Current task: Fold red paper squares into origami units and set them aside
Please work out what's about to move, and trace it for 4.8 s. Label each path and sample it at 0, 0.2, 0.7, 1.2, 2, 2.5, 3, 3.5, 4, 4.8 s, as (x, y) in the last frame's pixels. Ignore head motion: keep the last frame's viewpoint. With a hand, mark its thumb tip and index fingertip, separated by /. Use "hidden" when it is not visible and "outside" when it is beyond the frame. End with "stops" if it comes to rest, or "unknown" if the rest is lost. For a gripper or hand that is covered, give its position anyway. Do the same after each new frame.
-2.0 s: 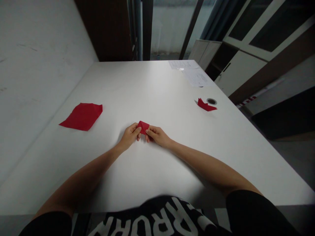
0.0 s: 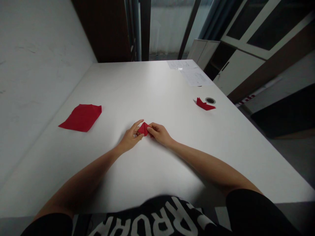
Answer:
left hand: (144, 135)/(143, 120) (143, 135)/(144, 122) (141, 131)/(142, 132) (139, 130)/(139, 132) (133, 123)/(131, 124) (137, 126)/(137, 125) (144, 134)/(143, 126) (138, 129)/(140, 122) (138, 129)/(140, 127) (139, 128)/(142, 130)
right hand: (147, 128)/(148, 132) (148, 128)/(147, 132) (146, 131)/(144, 131) (149, 130)/(148, 132) (152, 125)/(151, 125) (147, 135)/(143, 130) (147, 135)/(144, 131) (149, 132)/(145, 130) stops

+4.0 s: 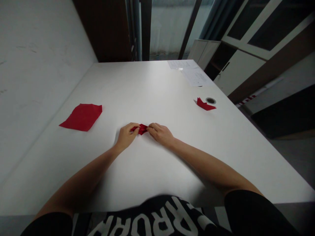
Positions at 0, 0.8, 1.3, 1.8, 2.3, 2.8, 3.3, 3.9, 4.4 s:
right hand: (149, 131)/(147, 130) (150, 132)/(146, 131) (148, 133)/(147, 132) (149, 131)/(150, 131) (150, 130)/(152, 131) (149, 129)/(153, 130) (150, 130)/(151, 131) (151, 126)/(155, 127) (151, 125)/(155, 126)

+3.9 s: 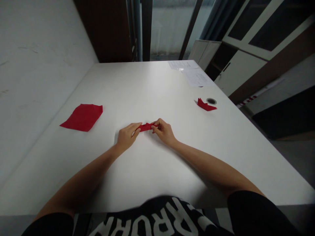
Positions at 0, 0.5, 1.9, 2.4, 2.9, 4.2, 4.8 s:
red origami paper boat: (146, 127) (146, 127) (145, 128) (145, 128) (146, 126) (145, 134) (144, 135)
left hand: (139, 130)/(143, 124) (141, 130)/(144, 126) (140, 127)/(142, 128) (138, 127)/(140, 127) (144, 131)/(144, 124) (146, 136)/(144, 137) (146, 138)/(145, 142)
right hand: (151, 126)/(156, 127) (152, 126)/(155, 127) (151, 125)/(155, 126) (148, 126)/(148, 130) (150, 124)/(147, 128) (146, 135)/(152, 138) (147, 137)/(153, 139)

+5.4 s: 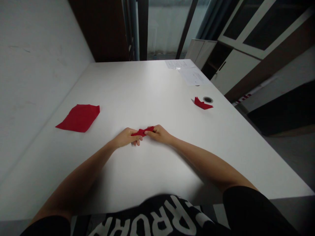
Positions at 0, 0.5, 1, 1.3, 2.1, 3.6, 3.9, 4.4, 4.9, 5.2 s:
red origami paper boat: (142, 132) (141, 129) (142, 125) (151, 119) (201, 106) (198, 108) stops
red paper square: (80, 118) (80, 118) (80, 118) (80, 118) (79, 117) (136, 118) (140, 122) (144, 123) stops
left hand: (143, 138)/(142, 141) (139, 131)/(137, 135) (133, 122)/(134, 130) (132, 122)/(134, 125) (91, 126)/(83, 120) (127, 128)/(131, 126) (129, 126)/(130, 126) (132, 129)/(136, 121) (134, 131)/(138, 123) (139, 135)/(144, 129)
right hand: (145, 133)/(144, 137) (148, 127)/(151, 132) (150, 125)/(152, 129) (159, 120)/(159, 123) (205, 111)/(208, 108) (156, 126)/(151, 124) (156, 122)/(154, 121) (157, 121)/(158, 111) (156, 128)/(153, 123) (158, 124)/(152, 123)

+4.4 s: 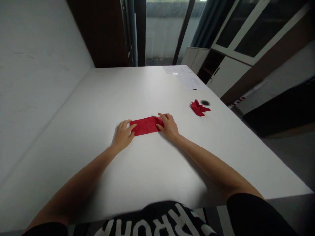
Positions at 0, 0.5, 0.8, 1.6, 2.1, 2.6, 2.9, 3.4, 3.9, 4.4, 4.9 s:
red paper square: (146, 126) (145, 126) (146, 128) (142, 130) (144, 129) (147, 139) (143, 140) (145, 134) (140, 129) (145, 127) (149, 126)
left hand: (133, 132)/(137, 124) (135, 134)/(138, 126) (140, 138)/(145, 131) (136, 138)/(140, 128) (137, 130)/(138, 131) (143, 137)/(142, 139) (141, 135)/(140, 139) (135, 130)/(135, 125) (146, 142)/(145, 134) (145, 143)/(144, 138) (140, 135)/(139, 136)
right hand: (158, 124)/(158, 113) (157, 130)/(153, 126) (159, 126)/(153, 126) (154, 138)/(147, 133) (163, 117)/(154, 127) (155, 130)/(153, 129) (152, 132)/(154, 131) (155, 129)/(159, 130) (154, 130)/(153, 130) (154, 139)/(149, 136) (150, 134)/(152, 136)

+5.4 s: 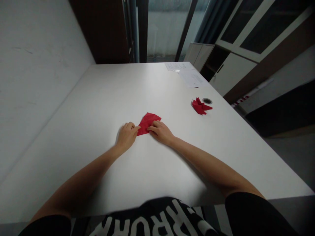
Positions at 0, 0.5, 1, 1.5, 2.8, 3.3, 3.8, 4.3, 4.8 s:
red paper square: (148, 123) (148, 121) (143, 128) (144, 131) (143, 129) (144, 128) (144, 128) (146, 126) (144, 131)
left hand: (138, 131)/(141, 128) (140, 132)/(141, 130) (137, 126)/(136, 121) (133, 123)/(128, 115) (142, 145)/(143, 137) (141, 135)/(136, 141) (139, 133)/(137, 132) (146, 146)/(148, 132) (142, 134)/(145, 131)
right hand: (150, 132)/(148, 130) (150, 132)/(147, 128) (154, 124)/(152, 125) (153, 124)/(147, 123) (149, 136)/(146, 135) (149, 133)/(148, 133) (149, 132)/(147, 130) (152, 129)/(151, 127) (152, 130)/(149, 129)

